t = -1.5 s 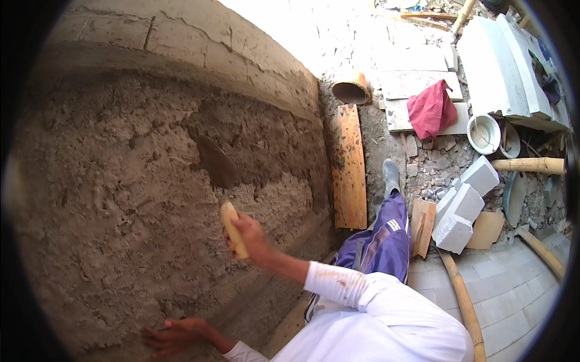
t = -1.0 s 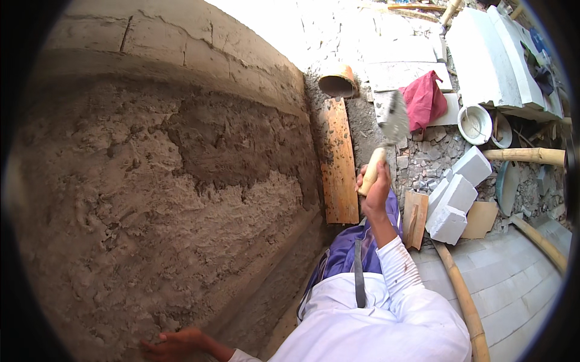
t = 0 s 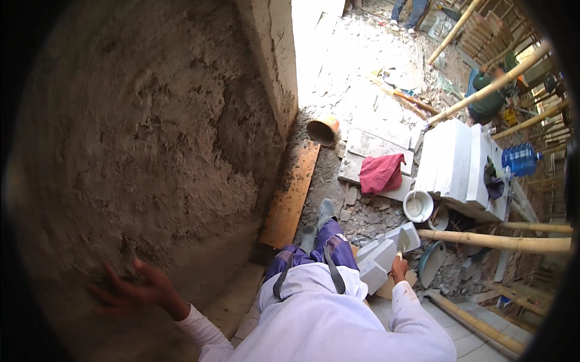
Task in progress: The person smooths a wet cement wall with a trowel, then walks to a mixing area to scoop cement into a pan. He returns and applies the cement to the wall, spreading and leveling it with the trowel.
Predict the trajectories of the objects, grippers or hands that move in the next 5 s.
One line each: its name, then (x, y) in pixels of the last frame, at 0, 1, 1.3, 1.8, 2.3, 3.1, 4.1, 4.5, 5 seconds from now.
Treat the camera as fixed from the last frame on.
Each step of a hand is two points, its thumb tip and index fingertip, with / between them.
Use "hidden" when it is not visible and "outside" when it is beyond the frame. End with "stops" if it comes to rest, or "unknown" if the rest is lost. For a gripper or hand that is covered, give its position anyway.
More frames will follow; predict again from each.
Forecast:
steel trowel with wooden handle: (401, 248) (274, 162) (275, 161) (278, 165) (362, 168) (297, 165) (261, 198) (256, 191) (246, 181)
left hand: (134, 259)/(101, 261) (127, 283)/(96, 284) (118, 284)/(90, 288) (84, 291)/(64, 302) unknown
right hand: (397, 254)/(397, 262) (271, 168)/(267, 174) (272, 169)/(268, 174) (287, 176)/(279, 177) (359, 180)/(356, 178) (293, 172)/(289, 177) (256, 202)/(259, 209) (247, 198)/(250, 203) (237, 200)/(243, 196)

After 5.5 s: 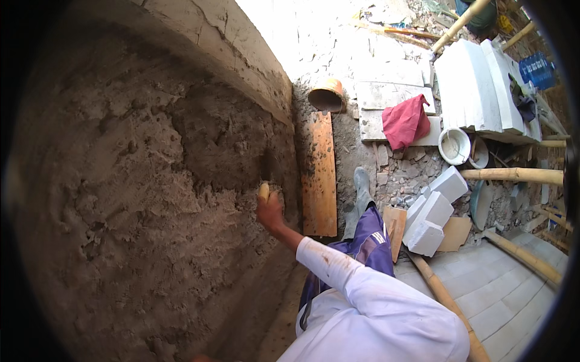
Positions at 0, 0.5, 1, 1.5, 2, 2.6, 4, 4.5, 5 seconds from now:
steel trowel with wooden handle: (266, 177) (253, 199) (453, 164) (224, 154) (351, 102) (437, 79) outside outside (315, 16)
orange plastic bucket: (326, 96) (326, 96) (326, 96) (326, 96) (326, 96) (326, 96) (326, 96) (326, 96) (328, 80)
left hand: outside (175, 360)/outside outside (175, 357)/(146, 360) (285, 180)/(273, 175) (311, 145)/(312, 154) (313, 52)/(320, 55) (338, 108)/(342, 105) (336, 83)/(337, 82)
right hand: (261, 196)/(266, 196) (280, 229)/(268, 219) (446, 173)/(439, 173) (232, 187)/(247, 171) (435, 174)/(435, 178) (442, 89)/(439, 96) outside outside (318, 9)/(323, 11)

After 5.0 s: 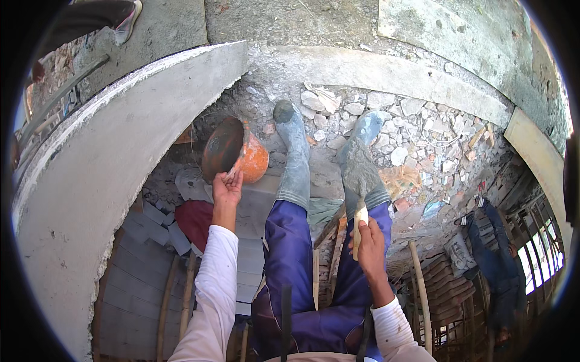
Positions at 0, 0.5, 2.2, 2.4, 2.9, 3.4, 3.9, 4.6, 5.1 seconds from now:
steel trowel with wooden handle: (361, 197) (354, 180) hidden hidden (518, 316) hidden hidden (470, 355) (509, 334)
orange plastic bucket: (236, 153) (310, 140) hidden hidden hidden hidden hidden hidden hidden
left hand: (223, 171)/(227, 169) (296, 188)/(291, 180) unknown
right hand: (360, 224)/(357, 223) (356, 223)/(372, 209) outside/(499, 347) outside/(496, 345) (487, 334)/(499, 321) unknown

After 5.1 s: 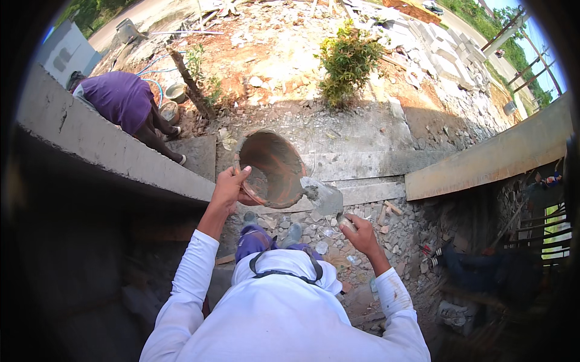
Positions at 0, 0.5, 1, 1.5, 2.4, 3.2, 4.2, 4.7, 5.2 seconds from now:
steel trowel with wooden handle: (332, 206) (308, 211) (274, 210) (160, 219) (67, 194) (92, 210) (339, 233) (337, 212) (369, 165)
orange plastic bucket: (270, 170) (259, 175) (224, 210) (192, 238) (159, 275) (157, 273) (200, 248) (225, 225) (245, 175)
left hand: (249, 167)/(249, 171) (234, 167)/(237, 173) (215, 213)/(220, 215) (187, 251)/(188, 251) (149, 280)/(156, 280) (151, 278)/(157, 277) (183, 242)/(192, 241) (209, 230)/(218, 228) (225, 176)/(234, 180)
right hand: (341, 228)/(344, 218) (319, 231)/(321, 218) (287, 231)/(289, 216) (176, 231)/(172, 219) (68, 198)/(72, 199) (92, 216)/(98, 218) (323, 239)/(327, 240) (328, 220)/(335, 224) (365, 175)/(368, 182)

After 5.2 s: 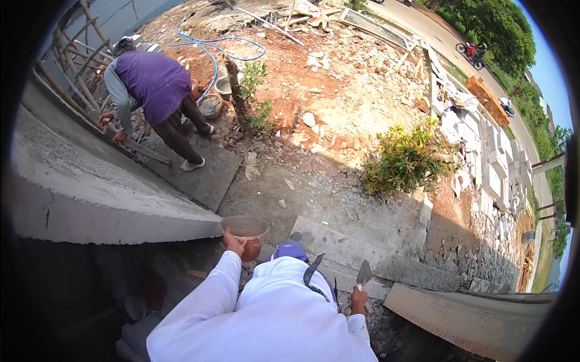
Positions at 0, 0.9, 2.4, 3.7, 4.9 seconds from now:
steel trowel with wooden handle: (362, 279) (363, 160) (289, 35) hidden hidden
orange plastic bucket: (246, 234) (265, 234) (286, 76) (209, 22) (215, 14)
left hand: (226, 228)/(234, 230) (246, 227)/(249, 224) (275, 90)/(272, 89) (204, 23)/(208, 27) (213, 17)/(214, 20)
right hand: (354, 286)/(353, 292) (360, 168)/(365, 173) (291, 36)/(295, 37) (266, 23)/(270, 25) (224, 16)/(228, 19)

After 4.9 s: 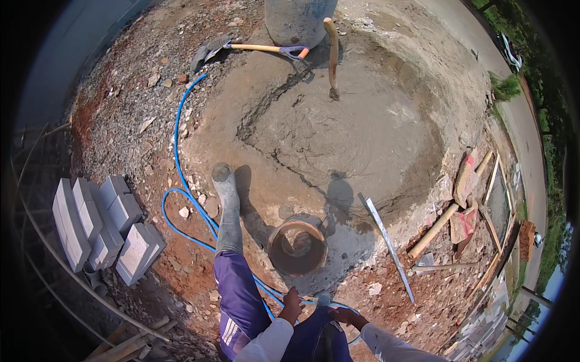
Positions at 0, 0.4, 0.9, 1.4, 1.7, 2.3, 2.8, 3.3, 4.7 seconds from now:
hoe with long wooden handle: (333, 62) (333, 62) (319, 62) (307, 84) (282, 118) (358, 139) (281, 139) (341, 166) (359, 182)
left hand: (294, 285)/(295, 290) (262, 136)/(263, 142) (322, 38)/(323, 26) (298, 68)/(293, 64) (225, 117)/(224, 110) (333, 108)/(331, 111) (210, 117)/(211, 114) (281, 143)/(281, 141) (328, 159)/(321, 158)
right hand: (328, 311)/(334, 312) (254, 274)/(275, 287) (248, 217)/(265, 238) (320, 94)/(314, 106) (294, 94)/(288, 101) (374, 113)/(373, 119) (293, 115)/(289, 121) (351, 140)/(347, 147) (371, 159)/(367, 163)

